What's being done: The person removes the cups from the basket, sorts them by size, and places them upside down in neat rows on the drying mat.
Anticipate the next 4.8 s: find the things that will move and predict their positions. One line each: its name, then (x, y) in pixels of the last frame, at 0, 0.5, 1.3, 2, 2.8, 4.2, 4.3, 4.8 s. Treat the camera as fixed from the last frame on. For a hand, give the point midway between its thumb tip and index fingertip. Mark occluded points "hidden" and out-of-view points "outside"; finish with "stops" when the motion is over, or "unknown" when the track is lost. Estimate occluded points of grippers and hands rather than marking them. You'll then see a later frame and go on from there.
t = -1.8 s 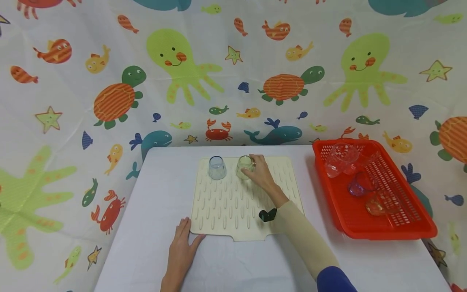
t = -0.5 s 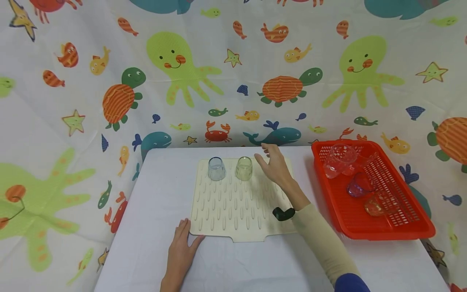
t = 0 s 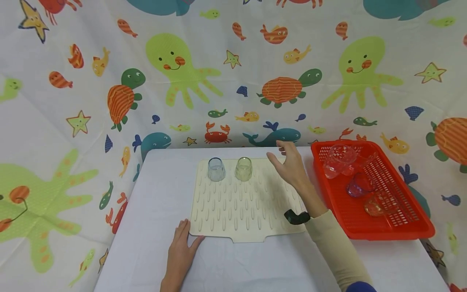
right hand: (269, 148) (293, 152) (340, 169) (378, 188) (386, 199) (383, 201) (383, 201) (384, 197)

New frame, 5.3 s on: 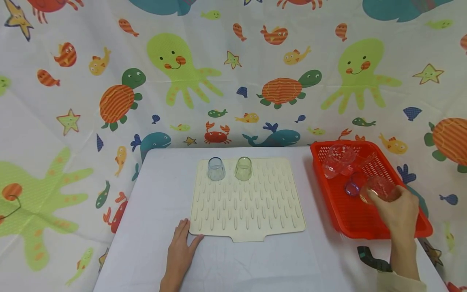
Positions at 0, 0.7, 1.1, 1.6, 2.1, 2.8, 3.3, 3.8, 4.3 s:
large translucent green cup: (377, 191) (361, 185) (341, 184) (320, 185) (302, 188) (272, 196) (254, 204) (249, 208) (243, 213)
left hand: (191, 230) (189, 231) (189, 231) (189, 231) (188, 229) (189, 228) (188, 229) (191, 225) (215, 225)
right hand: (383, 190) (361, 182) (340, 183) (320, 187) (301, 191) (271, 199) (252, 207) (246, 211) (242, 214)

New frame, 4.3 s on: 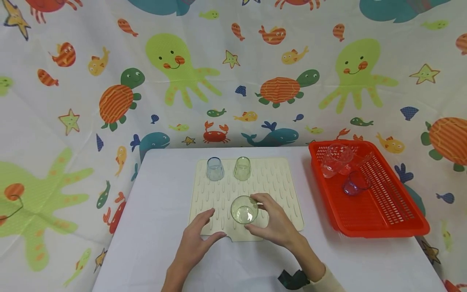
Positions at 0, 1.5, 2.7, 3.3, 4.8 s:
large translucent green cup: (244, 211) (236, 215) (235, 219) (237, 216) (228, 196)
left hand: (216, 223) (230, 217) (221, 223) (208, 224) (189, 227)
right hand: (243, 213) (236, 221) (238, 222) (241, 218) (227, 192)

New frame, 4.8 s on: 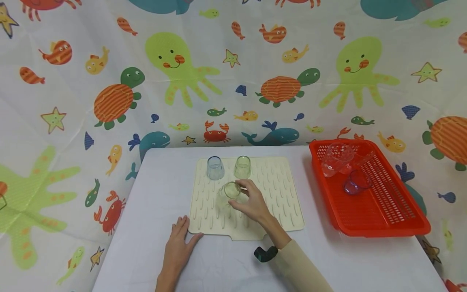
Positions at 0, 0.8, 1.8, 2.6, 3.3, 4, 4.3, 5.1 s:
large translucent green cup: (228, 195) (221, 187) (216, 185) stops
right hand: (228, 192) (218, 184) (212, 181) (215, 179) (223, 174) (238, 168) (244, 166) (270, 163)

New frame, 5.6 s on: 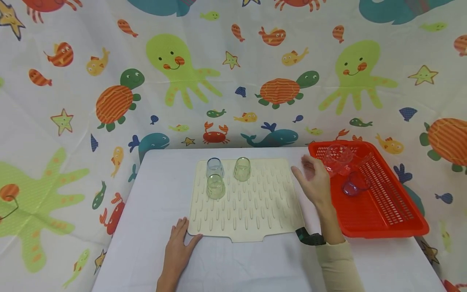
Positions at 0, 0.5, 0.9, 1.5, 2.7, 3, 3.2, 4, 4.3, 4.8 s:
large translucent blue cup: (356, 184) (356, 184) (356, 184) (356, 184) (356, 186) (356, 186) (357, 186) (359, 178) (363, 173) (364, 169)
right hand: (295, 163) (327, 162) (350, 161) (366, 165) (356, 183) (356, 183) (356, 183) (361, 174) (363, 170) (364, 165)

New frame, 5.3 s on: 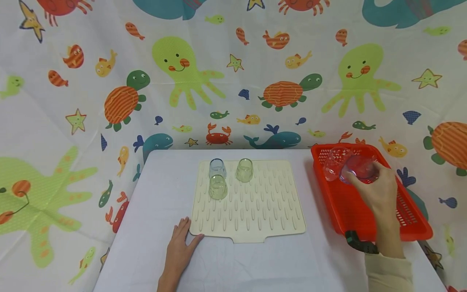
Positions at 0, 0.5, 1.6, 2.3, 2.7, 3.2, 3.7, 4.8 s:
large translucent blue cup: (358, 170) (342, 171) (305, 184) (281, 195) (270, 202) (261, 207) (257, 210) (247, 221)
right hand: (358, 166) (343, 170) (304, 185) (277, 198) (267, 203) (259, 208) (254, 211) (245, 223)

